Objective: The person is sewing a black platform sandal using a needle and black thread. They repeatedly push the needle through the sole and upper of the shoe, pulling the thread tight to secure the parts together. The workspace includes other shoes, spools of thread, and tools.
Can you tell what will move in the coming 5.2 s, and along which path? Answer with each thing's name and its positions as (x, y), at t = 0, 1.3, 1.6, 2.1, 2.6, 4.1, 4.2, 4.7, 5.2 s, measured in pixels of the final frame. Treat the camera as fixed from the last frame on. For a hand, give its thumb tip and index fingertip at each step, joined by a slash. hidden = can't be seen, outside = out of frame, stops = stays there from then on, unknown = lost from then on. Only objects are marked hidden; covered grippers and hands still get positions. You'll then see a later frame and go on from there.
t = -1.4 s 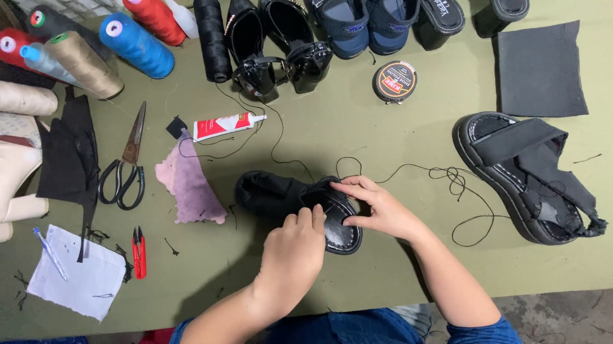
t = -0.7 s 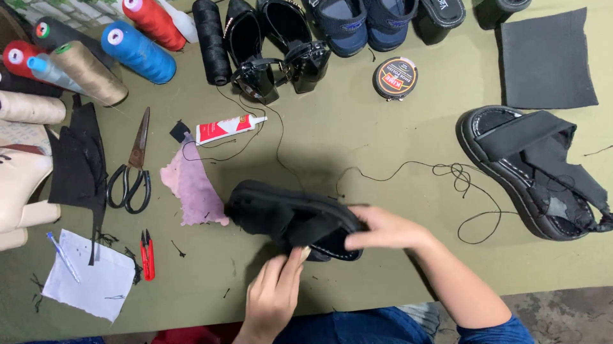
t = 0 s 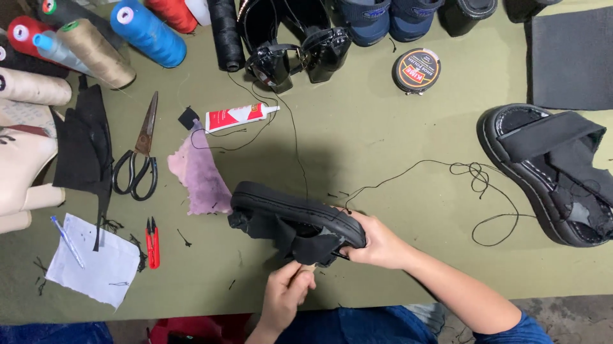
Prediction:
black platform sandal: (297, 224) (296, 214) (296, 214) (297, 216) (297, 217) (306, 206) (306, 207) (322, 190) (316, 206)
wooden-handled sewing awl: (306, 270) (313, 264) (310, 260) (310, 262) (311, 263) (319, 258) (318, 260) (301, 259) (334, 247)
left hand: (308, 271)/(310, 286) (309, 262)/(319, 275) (313, 262)/(314, 257) (315, 260)/(309, 271) (321, 257)/(319, 259) (316, 267)/(311, 281) (316, 269)/(314, 273) (305, 271)/(300, 252) (331, 258)/(338, 233)
right hand: (343, 251)/(325, 216) (346, 242)/(330, 208) (341, 240)/(330, 209) (345, 241)/(332, 213) (347, 241)/(331, 216) (354, 234)/(338, 198) (355, 235)/(337, 199) (364, 221)/(361, 186) (360, 226)/(353, 194)

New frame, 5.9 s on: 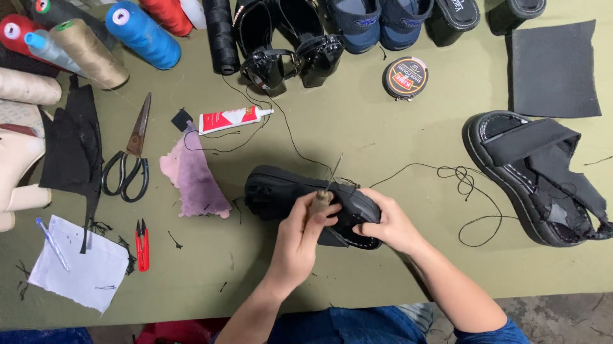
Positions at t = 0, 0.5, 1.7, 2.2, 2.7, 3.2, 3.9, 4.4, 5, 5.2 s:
black platform sandal: (312, 205) (310, 208) (310, 208) (310, 215) (293, 228) (275, 234) (276, 239) (276, 243) stops
wooden-handled sewing awl: (322, 201) (322, 204) (322, 251) (325, 256) (300, 273) (303, 283) (309, 284) (311, 286) (306, 284) (304, 283)
left hand: (322, 214)/(327, 197) (318, 215)/(331, 204) (325, 262)/(325, 245) (324, 266)/(332, 262) (297, 282)/(302, 266) (302, 295)/(306, 279) (307, 288)/(324, 280) (307, 289)/(326, 281) (309, 288)/(313, 270) (307, 286)/(315, 272)
right hand: (357, 227)/(346, 199) (350, 209)/(346, 200) (358, 204)/(347, 201) (363, 219)/(338, 204) (337, 248)/(309, 213) (324, 263)/(299, 222) (321, 265)/(294, 226) stops

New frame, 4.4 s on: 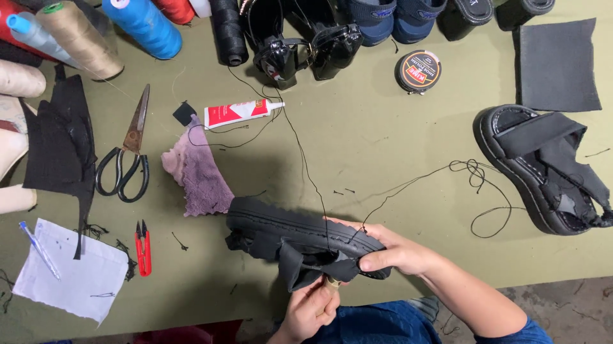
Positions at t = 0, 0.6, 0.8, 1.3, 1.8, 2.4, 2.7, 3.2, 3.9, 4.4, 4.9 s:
black platform sandal: (306, 241) (307, 241) (309, 240) (302, 237) (294, 196) (282, 191) (279, 191) (277, 191) (278, 189) (277, 190) (282, 188)
wooden-handled sewing awl: (331, 284) (329, 282) (328, 280) (323, 269) (312, 229) (296, 228) (293, 228) (294, 226) (299, 224) (299, 225) (305, 222)
black thread strand: (404, 186) (404, 186) (404, 186) (404, 186) (404, 186) (372, 172) (368, 145) (298, 133) (316, 170) (315, 185) (312, 187)
left hand: (329, 286)/(345, 278) (333, 286)/(334, 267) (333, 284)/(337, 269) (328, 272)/(330, 279) (314, 232)/(311, 245) (304, 226)/(294, 241) (302, 226)/(294, 240) (302, 226)/(300, 237) (310, 228)/(307, 226) (302, 225)/(309, 231) (307, 223)/(315, 215)
right hand: (360, 266)/(320, 226) (357, 264)/(320, 225) (354, 263)/(320, 225) (343, 256)/(313, 220) (353, 203)/(332, 193) (373, 168)/(390, 171) (375, 131)/(397, 141) (314, 98)/(323, 108) (323, 168)/(317, 166) (322, 190)/(317, 185) (315, 195)/(313, 188)

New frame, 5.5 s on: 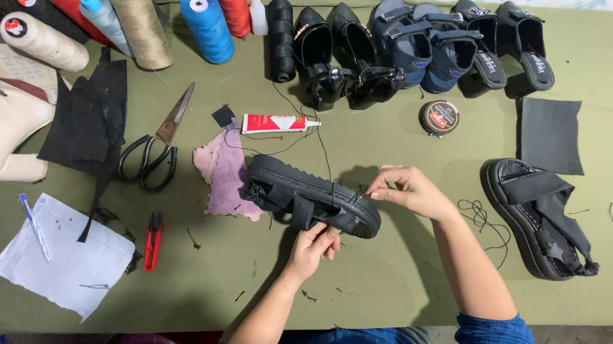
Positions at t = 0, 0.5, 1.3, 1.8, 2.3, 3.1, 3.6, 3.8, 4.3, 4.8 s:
black platform sandal: (312, 197) (312, 196) (318, 196) (320, 196) (318, 201) stops
black thread strand: (367, 194) (366, 192) (412, 195) (438, 207) (433, 204) (433, 204) (362, 189) (359, 187) (366, 181) (369, 189)
left hand: (333, 230)/(339, 241) (333, 228)/(340, 243) (336, 222)/(341, 240) (335, 219)/(347, 222) (332, 225)/(338, 240) (330, 225)/(348, 227) stops
right hand: (370, 196)/(369, 197) (372, 194)/(364, 192) (386, 199)/(365, 190) (358, 219)/(368, 186) (357, 217)/(365, 192) (383, 206)/(375, 171) (368, 193)/(366, 143) (366, 189)/(361, 150) (369, 182)/(361, 174) (371, 189)/(367, 190)

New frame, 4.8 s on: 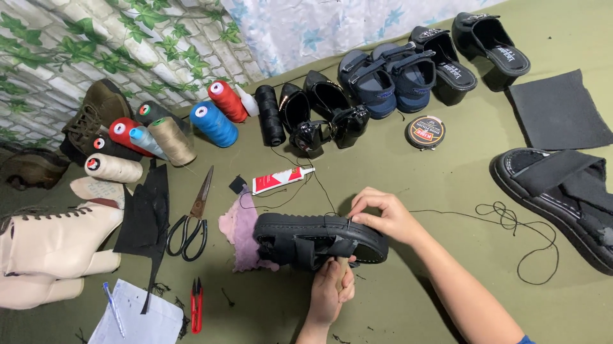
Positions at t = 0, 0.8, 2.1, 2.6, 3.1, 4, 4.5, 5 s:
black thread strand: (351, 218) (381, 198) (350, 223) (354, 224) (427, 233) stops
left hand: (334, 259)/(356, 259) (334, 260)/(355, 258) (335, 259)/(357, 258) (335, 258)/(355, 258) (336, 256)/(355, 257) (331, 266)/(354, 266) (334, 272)/(351, 269) (338, 279)/(344, 270)
right hand: (353, 217)/(351, 218) (395, 171)/(396, 180) (355, 217)/(356, 210) (370, 218)/(356, 219) (369, 235)/(356, 223) (352, 239)/(353, 220) (354, 238)/(354, 220) (360, 243)/(356, 220)

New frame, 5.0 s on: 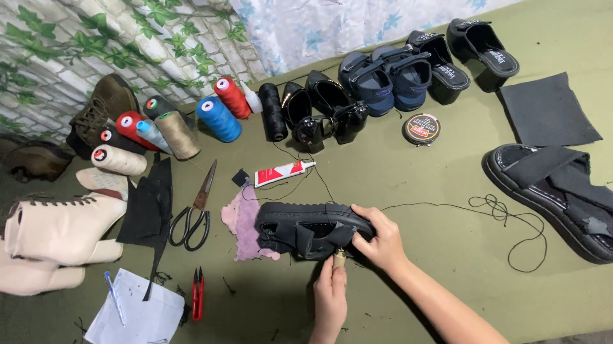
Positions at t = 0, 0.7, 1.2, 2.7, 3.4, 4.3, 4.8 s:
black platform sandal: (314, 230) (318, 224) (320, 234) (329, 234) stops
wooden-handled sewing awl: (339, 259) (336, 273) (340, 280) (352, 271) (346, 269) (342, 253) (342, 253)
left hand: (337, 266)/(343, 259) (338, 285)/(334, 271) (339, 287)/(348, 295) (358, 281)/(349, 279) (354, 279)/(340, 271) (351, 261)/(337, 257) (348, 261)/(337, 258)
right hand: (359, 231)/(355, 210) (356, 226)/(373, 195) (362, 230)/(358, 204) (368, 214)/(351, 219) (361, 230)/(350, 216) (359, 219)/(352, 214) (359, 217)/(353, 214)

